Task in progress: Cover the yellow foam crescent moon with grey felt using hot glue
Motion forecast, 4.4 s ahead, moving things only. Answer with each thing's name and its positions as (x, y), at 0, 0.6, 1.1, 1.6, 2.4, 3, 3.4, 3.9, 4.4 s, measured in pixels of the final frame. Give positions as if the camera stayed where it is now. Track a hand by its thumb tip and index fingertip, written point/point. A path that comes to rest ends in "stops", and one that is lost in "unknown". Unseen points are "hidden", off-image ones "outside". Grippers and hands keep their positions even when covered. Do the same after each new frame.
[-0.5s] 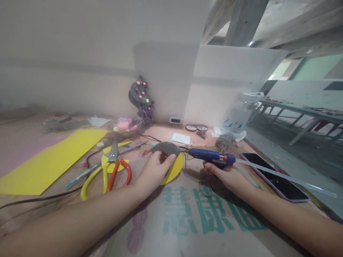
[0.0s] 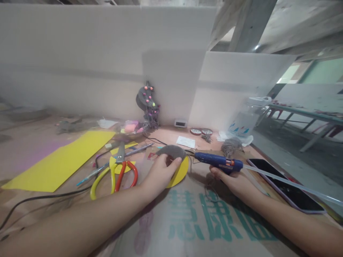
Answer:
yellow and grey crescent moon: (182, 158) (183, 157) (183, 158) (183, 158) (184, 158) (185, 159) (184, 159) (186, 161) (189, 167)
blue hot glue gun: (219, 162) (219, 162) (219, 161) (219, 157) (219, 150) (195, 134) stops
grey yarn strand: (211, 195) (211, 195) (211, 195) (211, 195) (211, 195) (211, 195) (211, 195) (208, 187) (210, 190)
left hand: (181, 157)/(178, 158) (182, 157)/(179, 157) (182, 158)/(179, 158) (182, 158)/(179, 158) (182, 158)/(179, 159) (182, 159)/(179, 161) (183, 159)/(179, 161) (184, 161)/(177, 166) (188, 167)/(181, 170)

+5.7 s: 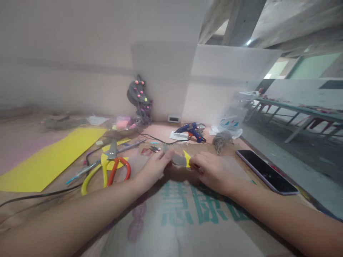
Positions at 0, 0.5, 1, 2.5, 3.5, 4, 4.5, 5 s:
blue hot glue gun: (189, 130) (189, 130) (189, 130) (189, 130) (189, 130) (189, 130) (189, 130) (200, 137)
grey yarn strand: hidden (202, 184) (203, 183) (203, 186) (202, 182) (201, 175) (198, 181) (198, 181)
left hand: (175, 150)/(176, 161) (176, 153)/(176, 155) (178, 157)/(178, 159) (179, 159)/(179, 160) (176, 152)/(175, 156) (173, 150)/(171, 156) (175, 152)/(173, 158) (175, 152)/(172, 159)
right hand: (194, 166)/(192, 170) (199, 147)/(201, 149) (192, 155)/(192, 155) (190, 161)/(196, 163) (193, 153)/(196, 159) (212, 132)/(209, 139) (195, 138)/(195, 131) unknown

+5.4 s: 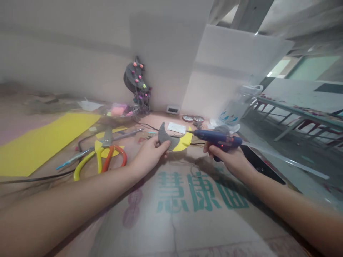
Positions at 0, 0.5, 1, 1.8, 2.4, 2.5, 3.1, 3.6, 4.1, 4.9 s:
blue hot glue gun: (219, 140) (209, 155) (207, 157) (207, 157) (207, 156) (208, 156) (208, 153) (209, 151) (210, 150) (211, 148)
right hand: (208, 146)/(208, 149) (201, 161)/(202, 160) (199, 162)/(203, 164) (197, 162)/(202, 163) (198, 162)/(201, 162) (198, 161)/(200, 161) (200, 158)/(202, 158) (202, 155)/(206, 158) (203, 153)/(209, 158) (203, 152)/(208, 155)

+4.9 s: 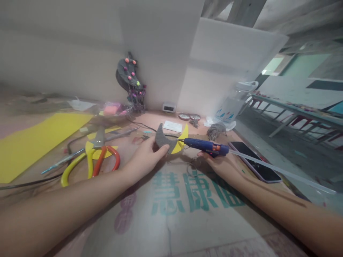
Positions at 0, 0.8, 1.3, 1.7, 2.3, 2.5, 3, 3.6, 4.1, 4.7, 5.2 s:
yellow and grey crescent moon: (174, 146) (174, 147) (172, 145) (172, 144) (173, 146) (173, 145) (178, 150) stops
blue hot glue gun: (207, 146) (207, 147) (207, 147) (223, 133) (181, 119) (182, 119) stops
left hand: (169, 145)/(168, 144) (170, 147)/(168, 147) (168, 145)/(165, 149) (169, 144)/(165, 149) (169, 144)/(166, 148) (168, 143)/(166, 148) (173, 149)/(169, 153) stops
right hand: (198, 150)/(204, 153) (199, 151)/(203, 153) (198, 152)/(202, 153) (213, 140)/(209, 145) (180, 123)/(182, 125) (181, 126)/(184, 124) (175, 135)/(174, 134) (173, 134)/(173, 133) (177, 135)/(174, 126) (195, 106)/(193, 108) (307, 74)/(329, 66)

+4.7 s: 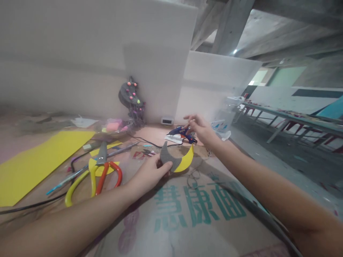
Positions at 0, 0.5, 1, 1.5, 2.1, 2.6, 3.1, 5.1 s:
yellow and grey crescent moon: (178, 165) (177, 163) (176, 161) (172, 156) (177, 167) (179, 169) (179, 165) (177, 176)
grey yarn strand: (194, 177) (194, 177) (194, 177) (189, 171) (184, 164) (184, 166) (188, 162) hidden
left hand: (173, 163)/(170, 166) (174, 162)/(169, 167) (172, 159)/(168, 165) (168, 153)/(167, 159) (174, 164)/(174, 159) (180, 179)/(176, 166) (178, 173)/(172, 167) unknown
right hand: (190, 120)/(189, 122) (271, 100)/(283, 96) (253, 125)/(247, 122) (179, 177)/(175, 171) (186, 168)/(184, 170) (187, 163)/(187, 165) stops

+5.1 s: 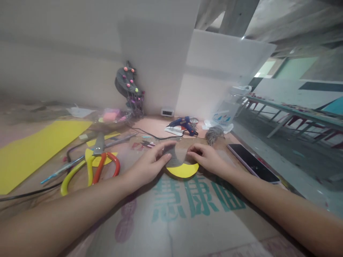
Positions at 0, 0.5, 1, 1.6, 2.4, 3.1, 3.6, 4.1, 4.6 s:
yellow and grey crescent moon: (177, 168) (180, 159) (182, 158) (181, 158) (180, 160) (173, 161) (175, 167) (177, 157) (174, 156)
right hand: (188, 153)/(188, 156) (191, 148)/(191, 151) (195, 155)/(196, 152) (193, 167)/(190, 169) (191, 170)/(189, 170) (190, 163)/(181, 150) (186, 156)/(186, 157) (189, 163)/(189, 163) (185, 179)/(182, 178)

